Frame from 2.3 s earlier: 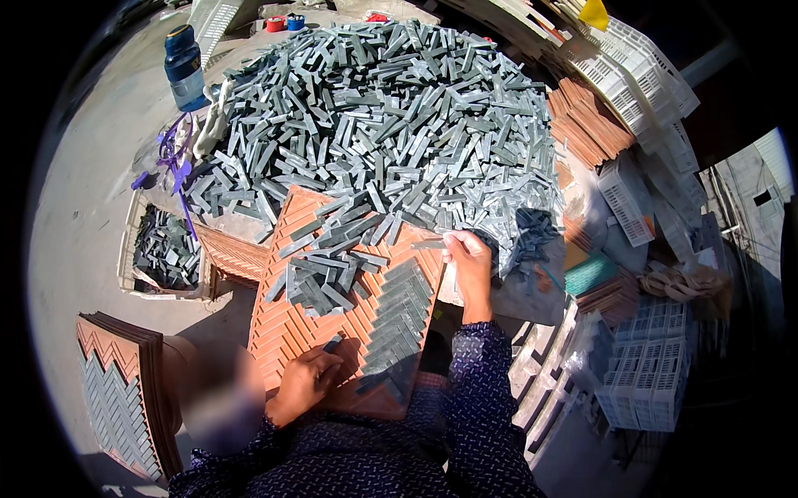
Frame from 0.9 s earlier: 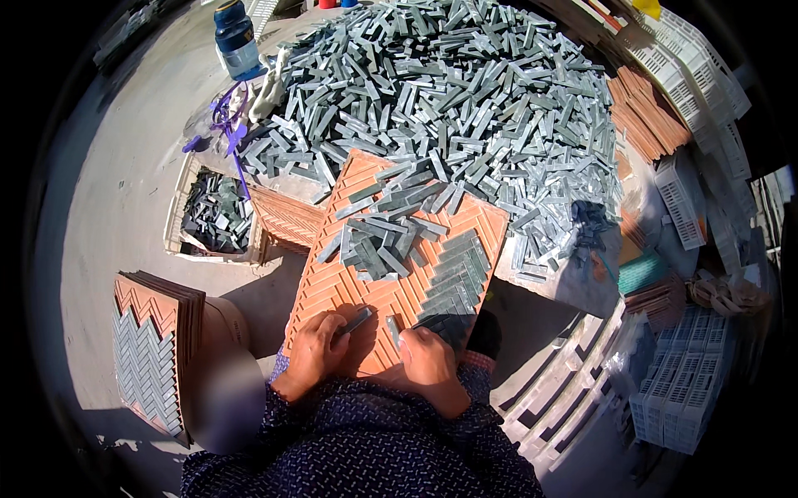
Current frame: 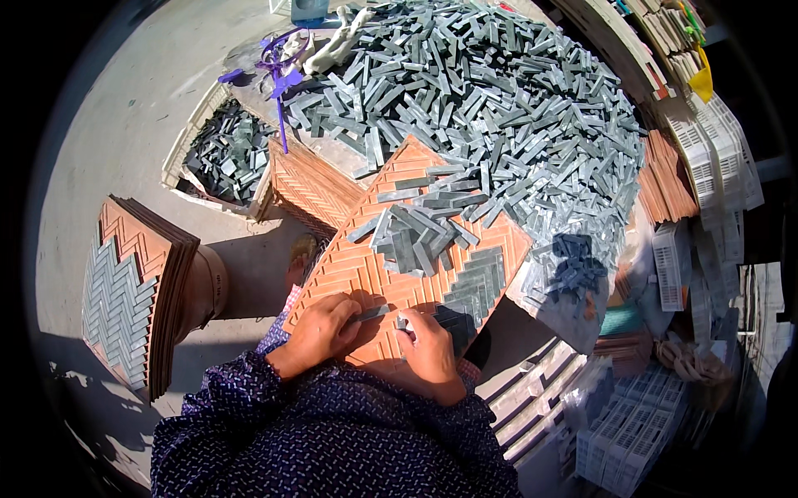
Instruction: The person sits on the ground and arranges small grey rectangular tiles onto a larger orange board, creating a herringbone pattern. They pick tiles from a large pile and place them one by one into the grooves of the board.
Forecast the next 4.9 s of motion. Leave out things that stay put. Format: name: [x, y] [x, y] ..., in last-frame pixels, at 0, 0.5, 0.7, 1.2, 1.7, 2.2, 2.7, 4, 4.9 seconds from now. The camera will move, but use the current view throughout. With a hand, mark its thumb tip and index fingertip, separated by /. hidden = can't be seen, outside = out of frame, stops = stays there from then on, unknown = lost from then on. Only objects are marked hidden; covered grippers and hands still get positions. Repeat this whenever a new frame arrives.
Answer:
grey rectangular tile: [401, 324] [395, 331] [392, 334] [392, 339] [393, 346] [393, 346] [393, 346] [393, 346] hidden
grey rectangular tile: [370, 314] [371, 314] [376, 320] [375, 329] [377, 331] [377, 331] hidden [369, 332] hidden
grey rectangular tile: hidden hidden hidden hidden hidden [424, 261] [399, 333] [398, 332] hidden
grey rectangular tile: hidden hidden hidden hidden hidden hidden hidden [402, 272] [387, 318]
left hand: [356, 325]/[356, 312] [355, 325]/[356, 311] [357, 330]/[360, 316] [357, 339]/[359, 328] [358, 343]/[359, 332] [362, 340]/[361, 327] [353, 324]/[351, 314] [374, 295]/[385, 278] [366, 330]/[376, 315]
right hand: [398, 332]/[404, 313] [391, 337]/[396, 317] [389, 342]/[393, 322] [393, 347]/[401, 321] [407, 340]/[414, 329] [421, 275]/[432, 261] [402, 328]/[395, 311] [408, 328]/[415, 318] [412, 297]/[416, 280]

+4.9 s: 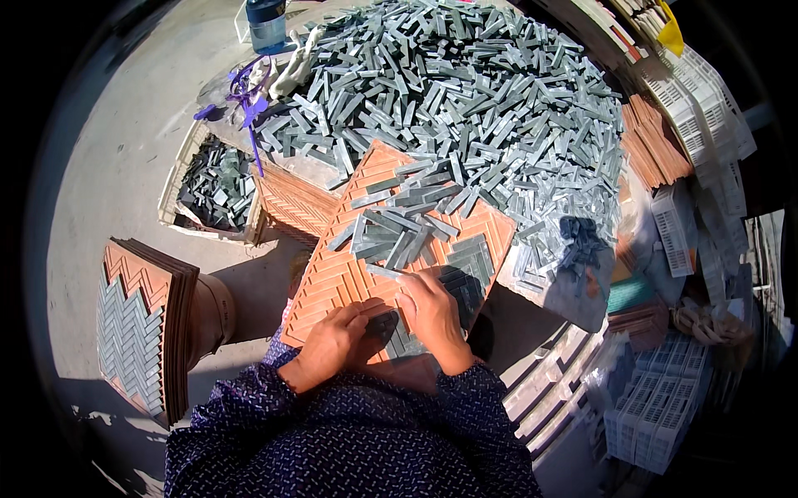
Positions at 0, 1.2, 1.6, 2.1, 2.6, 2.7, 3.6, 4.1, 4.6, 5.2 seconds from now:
grey rectangular tile: hidden [409, 264] [406, 302] [404, 315] hidden hidden hidden hidden hidden hidden
grey rectangular tile: hidden hidden hidden hidden hidden hidden [425, 246] [423, 242] [414, 278] [416, 290]
left hand: [362, 334]/[369, 319] [364, 320]/[371, 308] [370, 300]/[372, 289] [398, 264]/[394, 243] [371, 313]/[376, 294] [370, 313]/[377, 296] [374, 307]/[384, 293] [386, 270]/[396, 246] [387, 286]/[392, 271] [375, 295]/[381, 278]
right hand: [403, 297]/[403, 279] [395, 267]/[412, 255] [412, 314]/[417, 302] [402, 310]/[408, 300] [414, 302]/[417, 288] [420, 299]/[423, 285] [412, 284]/[410, 275] [419, 252]/[430, 238] [413, 287]/[417, 268] [417, 282]/[417, 262]

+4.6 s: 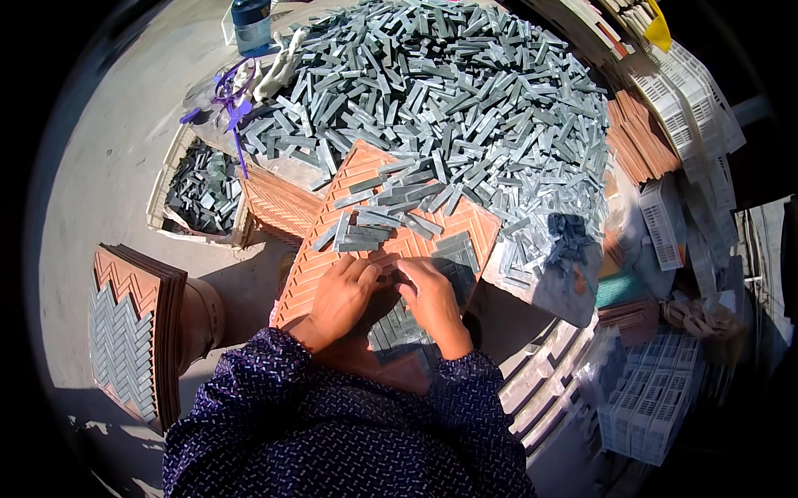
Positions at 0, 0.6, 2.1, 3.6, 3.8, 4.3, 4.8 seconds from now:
grey rectangular tile: hidden hidden hidden [405, 247] [412, 271] [414, 265] [412, 264]
grey rectangular tile: hidden hidden hidden [358, 256] [372, 269] [375, 264] hidden
left hand: [372, 286]/[376, 271] [361, 295]/[366, 278] [382, 296]/[396, 273] [351, 282]/[354, 267] [356, 288]/[358, 274] [363, 287]/[369, 275] [364, 269]/[366, 256]
right hand: [398, 286]/[402, 267] [401, 281]/[401, 261] [425, 285]/[428, 275] [415, 258]/[413, 242] [420, 284]/[422, 268] [419, 280]/[426, 266] [410, 273]/[420, 269]

